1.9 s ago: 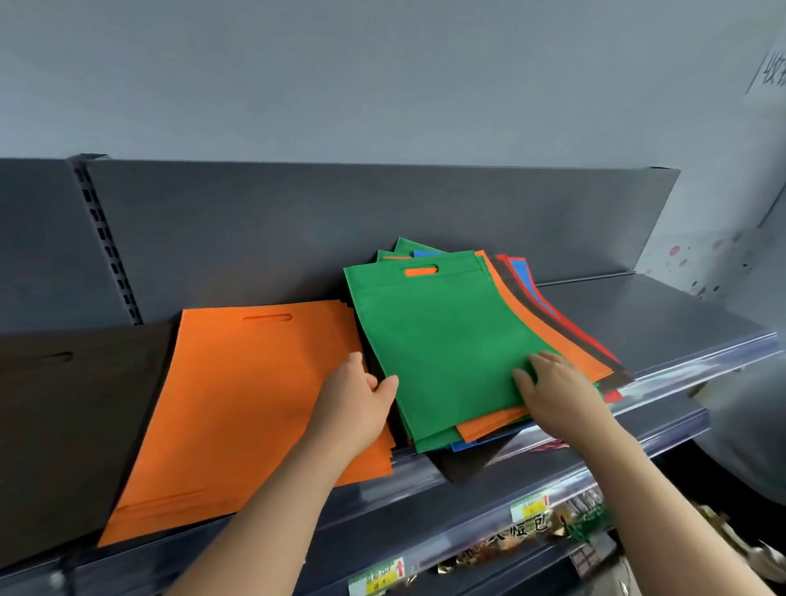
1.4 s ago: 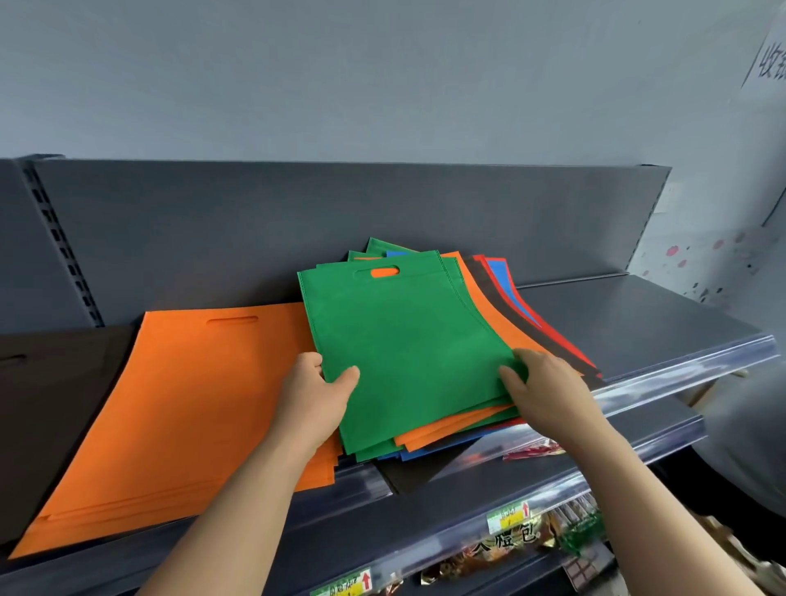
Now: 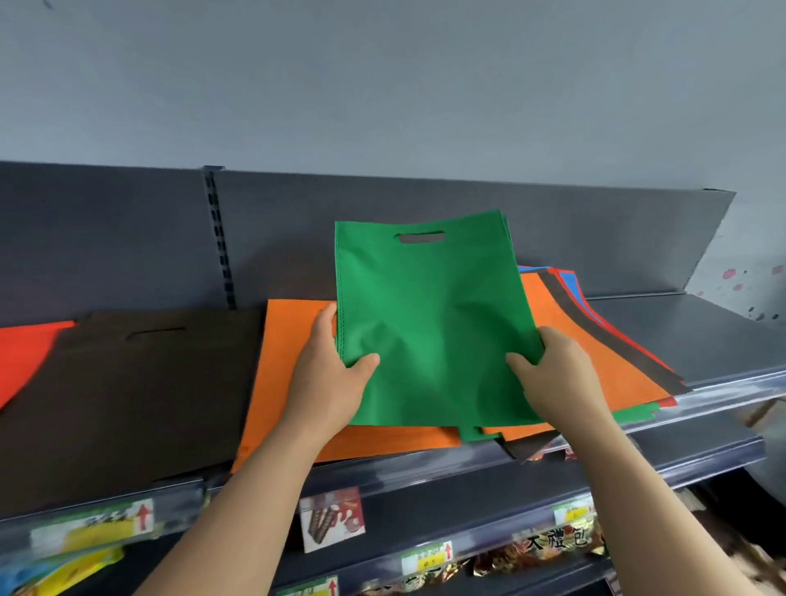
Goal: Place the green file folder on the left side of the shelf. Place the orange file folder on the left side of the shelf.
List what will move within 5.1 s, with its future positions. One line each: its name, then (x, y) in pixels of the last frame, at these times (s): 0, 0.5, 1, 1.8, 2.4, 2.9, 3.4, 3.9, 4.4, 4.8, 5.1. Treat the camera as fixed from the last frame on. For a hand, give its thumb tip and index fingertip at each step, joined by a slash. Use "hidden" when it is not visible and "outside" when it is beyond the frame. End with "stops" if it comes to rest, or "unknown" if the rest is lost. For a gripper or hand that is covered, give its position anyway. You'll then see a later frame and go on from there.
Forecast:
green fabric bags: (434, 327) (183, 375) outside outside outside outside outside outside hidden hidden hidden
orange fabric bags: (589, 354) (589, 354) (589, 354) (589, 354) (589, 354) (589, 354) (589, 354) (589, 354) (589, 354) (589, 354) (499, 356)
left hand: (377, 352)/(341, 297) (14, 437)/outside outside outside outside outside outside (108, 408)/(126, 372) (301, 369)/(309, 355) (455, 360)/(440, 354) (477, 360)/(433, 326)
right hand: (512, 353)/(526, 352) (272, 391)/(278, 363) (82, 388)/(76, 361) outside outside outside outside/(31, 397) (260, 420)/(292, 391) (412, 392)/(427, 379) (565, 366)/(569, 375) (569, 373)/(563, 384)

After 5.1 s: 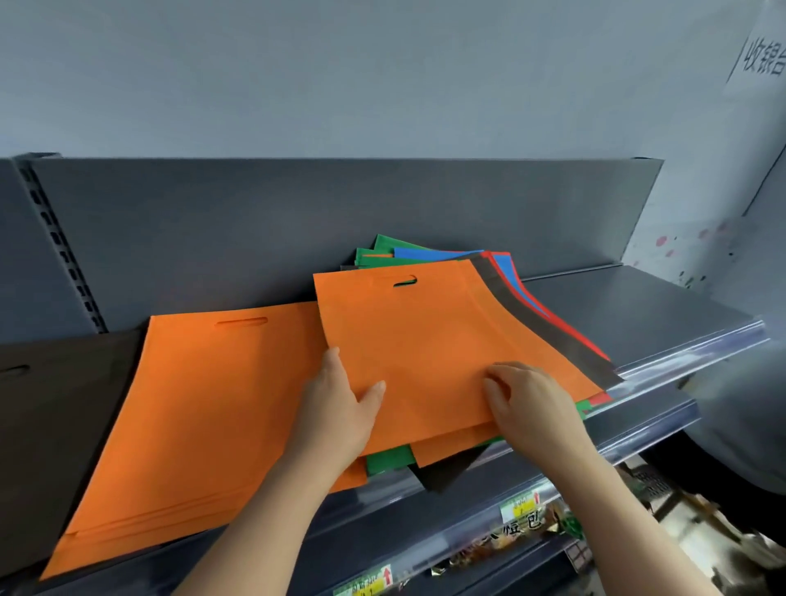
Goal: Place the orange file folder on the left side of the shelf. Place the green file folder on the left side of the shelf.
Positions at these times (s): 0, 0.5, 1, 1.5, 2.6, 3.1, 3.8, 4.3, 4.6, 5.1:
orange fabric bags: (436, 350) (431, 354) (444, 353) (374, 353) (203, 416) (221, 419) stops
green fabric bags: (389, 460) (389, 460) (389, 460) (389, 460) (389, 460) (389, 460) (431, 357) (431, 358) (429, 357) (395, 362)
left hand: (383, 374)/(335, 336) (380, 373)/(348, 364) (409, 365)/(403, 354) (321, 343)/(317, 319) (114, 447)/(104, 420) (177, 419)/(145, 378) (375, 372)/(355, 357) (368, 373)/(362, 370) (375, 377)/(366, 370) (318, 374)/(297, 342)
right hand: (490, 376)/(487, 388) (511, 369)/(530, 389) (527, 374)/(536, 384) (502, 360)/(513, 361) (346, 416)/(347, 410) (392, 389)/(398, 369) (492, 376)/(490, 382) (520, 360)/(530, 359) (517, 366)/(534, 358) (493, 361)/(488, 353)

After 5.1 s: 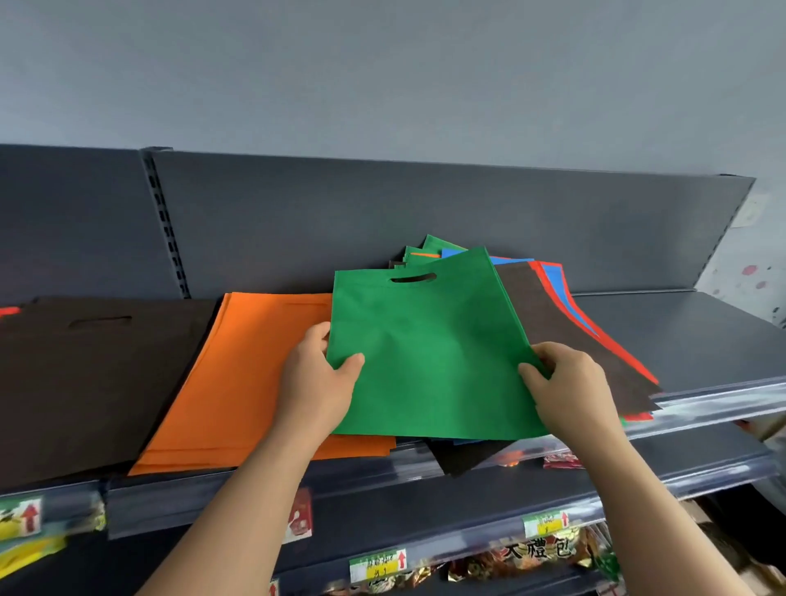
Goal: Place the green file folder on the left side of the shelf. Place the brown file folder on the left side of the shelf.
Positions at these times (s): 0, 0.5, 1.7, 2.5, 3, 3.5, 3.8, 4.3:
green fabric bags: (430, 353) (273, 363) outside outside outside stops
left hand: (358, 350)/(343, 320) (106, 400)/(72, 350) outside outside outside outside outside (56, 410)/(94, 373)
right hand: (526, 363)/(521, 355) (340, 362)/(344, 348) outside outside outside outside outside (179, 457)/(226, 423)

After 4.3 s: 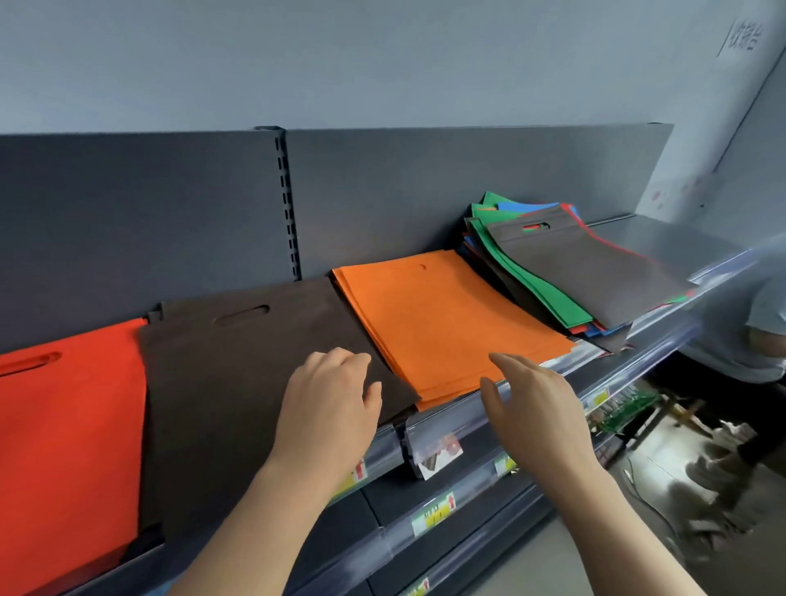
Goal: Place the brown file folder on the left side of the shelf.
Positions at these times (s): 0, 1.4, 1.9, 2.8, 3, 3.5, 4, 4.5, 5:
brown fabric bags: (583, 265) (556, 280) (535, 276) (510, 281) (472, 276) (313, 332) (278, 373) (209, 390) (209, 390)
green fabric bags: hidden hidden (555, 266) (555, 266) (555, 266) (555, 266) (555, 266) (555, 266) (517, 289)
left hand: (381, 367)/(374, 337) (558, 284)/(532, 279) (549, 286)/(534, 275) (525, 281)/(517, 257) (482, 286)/(478, 261) (266, 373)/(242, 334) (193, 432)/(153, 406) (425, 311)/(409, 299) (552, 285)/(535, 296)
right hand: (483, 378)/(490, 350) (624, 281)/(628, 283) (626, 277)/(629, 274) (610, 273)/(613, 257) (579, 268)/(579, 247) (414, 323)/(412, 299) (365, 363)/(380, 339) (526, 309)/(534, 296) (627, 281)/(638, 293)

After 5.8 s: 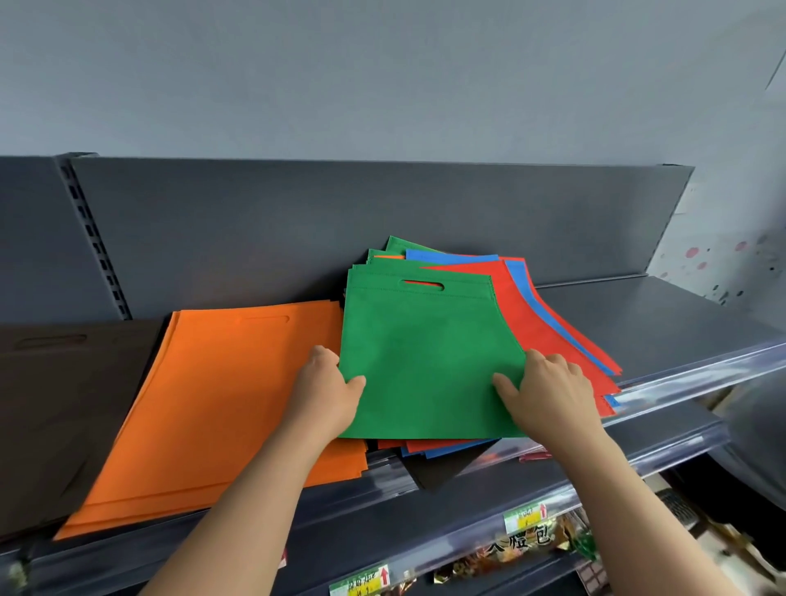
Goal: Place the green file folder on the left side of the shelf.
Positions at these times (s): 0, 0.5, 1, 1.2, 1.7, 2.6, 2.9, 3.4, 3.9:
green fabric bags: (426, 353) (411, 338) (311, 342) (228, 361) outside outside outside outside outside
left hand: (358, 372)/(340, 361) (336, 357)/(336, 341) (183, 374)/(179, 352) (29, 419)/(22, 392) outside unknown
right hand: (498, 370)/(531, 371) (477, 372)/(506, 364) (390, 369)/(400, 331) (295, 385)/(304, 335) outside outside outside outside outside

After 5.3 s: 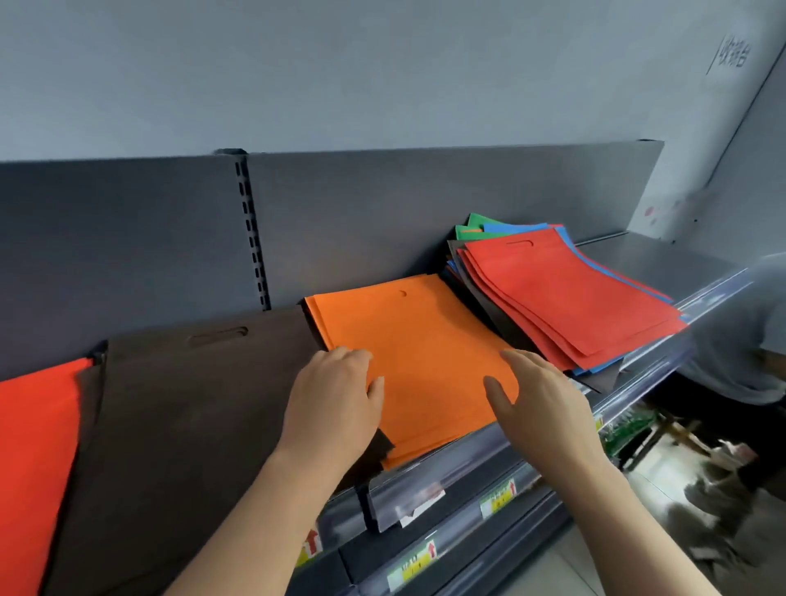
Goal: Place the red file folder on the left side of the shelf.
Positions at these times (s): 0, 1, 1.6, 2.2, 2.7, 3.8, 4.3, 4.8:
red fabric bags: (565, 295) (684, 270) (681, 282) (690, 294) (670, 304) outside hidden hidden
left hand: (383, 364)/(376, 346) (540, 315)/(507, 304) (513, 318)/(482, 313) (519, 316)/(487, 304) (472, 334)/(435, 303) outside outside outside
right hand: (485, 373)/(499, 341) (592, 330)/(583, 326) (610, 308)/(616, 321) (612, 315)/(607, 308) (587, 307)/(580, 305) (243, 421)/(235, 395) (45, 506)/(57, 471) (43, 512)/(80, 474)

